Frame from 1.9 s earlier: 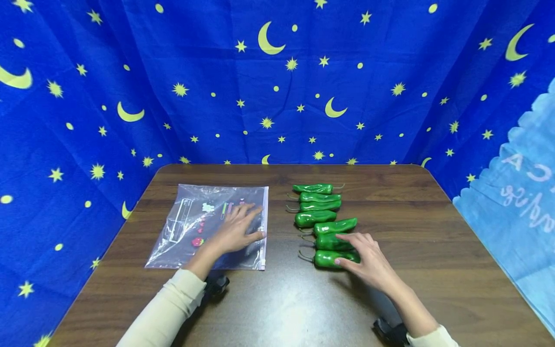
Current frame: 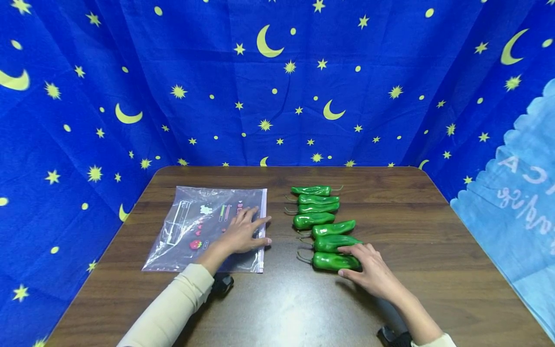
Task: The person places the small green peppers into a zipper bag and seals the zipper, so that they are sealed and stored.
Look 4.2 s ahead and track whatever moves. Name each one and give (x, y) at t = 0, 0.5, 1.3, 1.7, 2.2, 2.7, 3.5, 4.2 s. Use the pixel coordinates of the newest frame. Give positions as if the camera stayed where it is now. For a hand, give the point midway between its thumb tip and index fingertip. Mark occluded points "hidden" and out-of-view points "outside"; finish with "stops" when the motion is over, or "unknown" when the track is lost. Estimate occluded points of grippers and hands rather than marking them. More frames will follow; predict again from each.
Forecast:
left hand: (268, 229) (269, 231) (267, 232) (264, 230) (260, 227) (258, 224) (256, 220) (254, 216)
right hand: (337, 262) (337, 262) (337, 262) (339, 264) (343, 266) (346, 268) (352, 266) (354, 259)

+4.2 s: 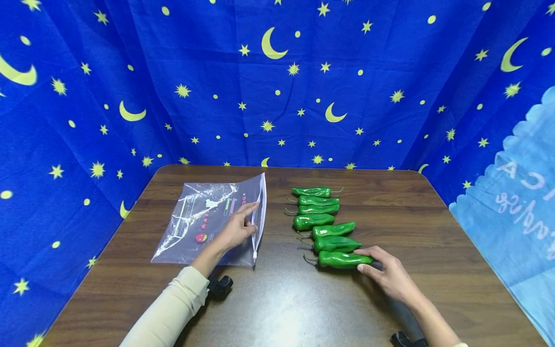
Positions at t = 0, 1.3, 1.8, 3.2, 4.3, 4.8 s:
green pepper: (344, 260) (336, 238) (322, 225) (299, 221) (293, 216) (287, 214)
right hand: (354, 260) (347, 241) (332, 228) (307, 220) (299, 215) (293, 213)

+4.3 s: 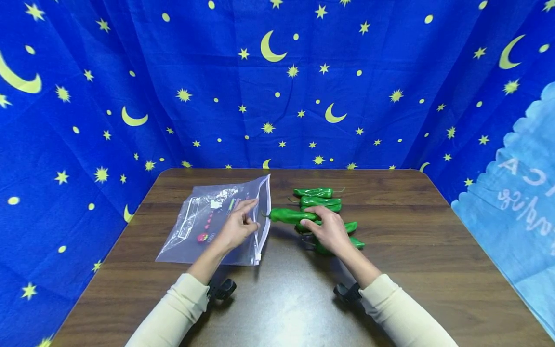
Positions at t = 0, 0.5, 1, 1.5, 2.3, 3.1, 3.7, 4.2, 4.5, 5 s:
green pepper: (295, 217) (289, 215) (282, 218) (275, 218) (260, 214) (252, 214) (247, 222) stops
left hand: (256, 213) (257, 213) (256, 211) (254, 210) (249, 208) (247, 207) (242, 206) stops
right hand: (301, 216) (295, 214) (287, 216) (281, 216) (269, 213) (258, 214) (276, 216) (301, 224) (315, 228) (333, 237)

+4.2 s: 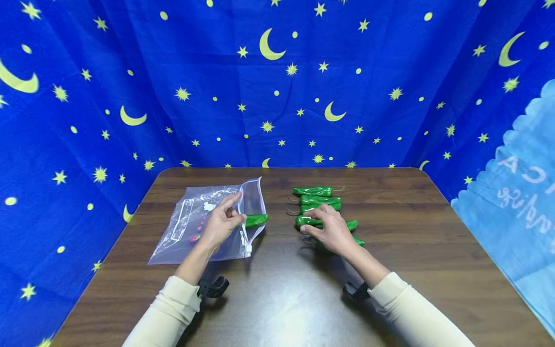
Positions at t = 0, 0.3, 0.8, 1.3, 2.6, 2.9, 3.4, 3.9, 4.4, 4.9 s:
green pepper: (338, 244) (338, 244) (338, 244) (337, 244) (338, 247) (336, 247) (327, 240) (310, 229) (299, 226) (290, 224)
right hand: (301, 223) (315, 227) (333, 236) (340, 240) (345, 245) (344, 246) (335, 240) (319, 230) (308, 225) (299, 223)

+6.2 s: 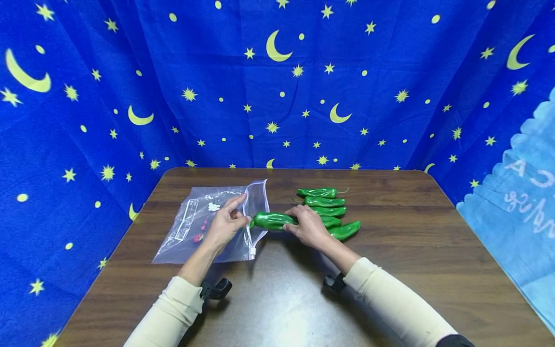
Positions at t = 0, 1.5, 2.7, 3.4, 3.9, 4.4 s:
green pepper: (275, 222) (255, 223) (251, 225) stops
right hand: (282, 221) (257, 221) (258, 220) (286, 224) (304, 225) (319, 229)

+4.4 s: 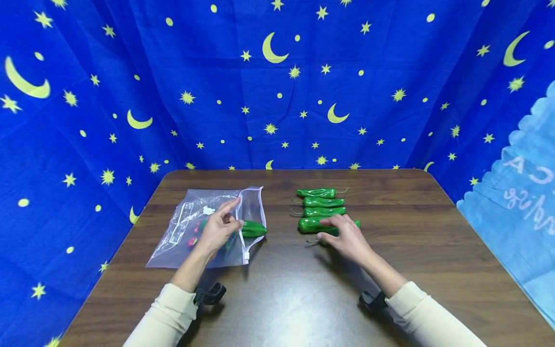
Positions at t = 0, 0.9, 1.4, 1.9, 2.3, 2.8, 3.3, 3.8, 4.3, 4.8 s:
green pepper: (341, 232) (339, 234) (339, 234) (339, 233) (339, 237) (340, 237) (336, 236) (331, 232) (325, 228) (317, 226)
right hand: (317, 229) (337, 228) (341, 231) (345, 232) (345, 235) (345, 240) (342, 240) (337, 236) (331, 233) (323, 231)

